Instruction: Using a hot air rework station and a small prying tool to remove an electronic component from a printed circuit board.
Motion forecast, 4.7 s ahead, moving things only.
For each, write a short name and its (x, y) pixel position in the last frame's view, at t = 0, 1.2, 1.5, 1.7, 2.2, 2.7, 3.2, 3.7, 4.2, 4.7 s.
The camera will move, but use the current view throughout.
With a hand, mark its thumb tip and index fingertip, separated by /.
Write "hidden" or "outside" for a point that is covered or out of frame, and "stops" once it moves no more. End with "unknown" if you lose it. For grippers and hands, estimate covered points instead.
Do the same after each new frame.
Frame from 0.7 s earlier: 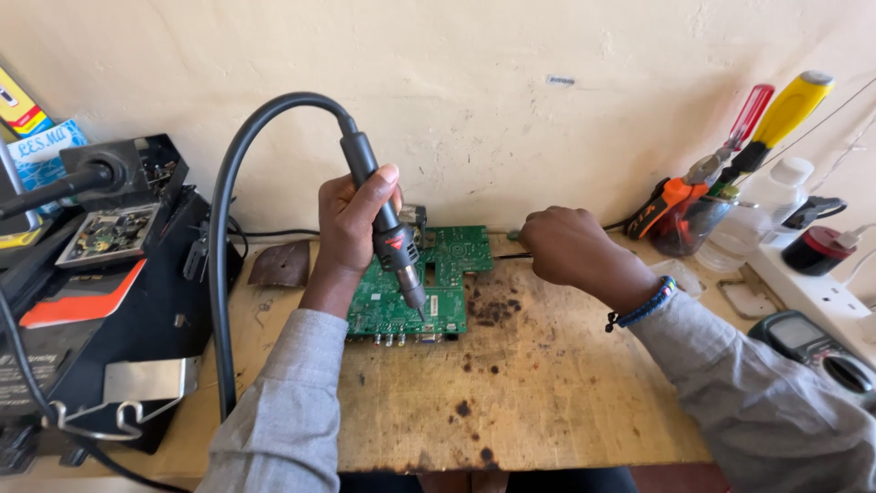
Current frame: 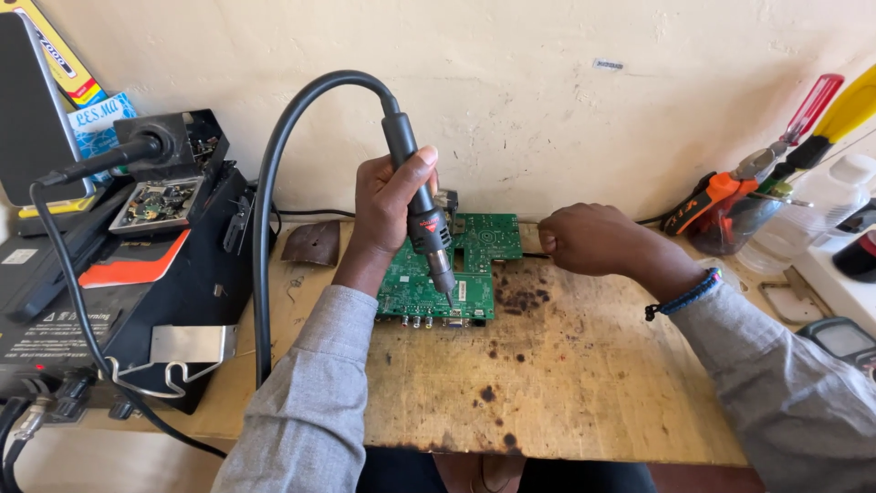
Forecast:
black hot air gun with hose: (418, 203) (431, 207) (434, 210) stops
thin black prying tool: (546, 256) (539, 220) (529, 235) (525, 236) (524, 238) (523, 241) stops
left hand: (436, 150)/(440, 191) (455, 160)/(451, 201) (457, 162)/(455, 204) stops
right hand: (557, 250)/(554, 250) (523, 215)/(523, 204) (511, 225)/(510, 216) (508, 228)/(507, 217) (507, 232)/(506, 223) (506, 236)/(504, 225) (505, 237)/(503, 226) (503, 240)/(502, 228) stops

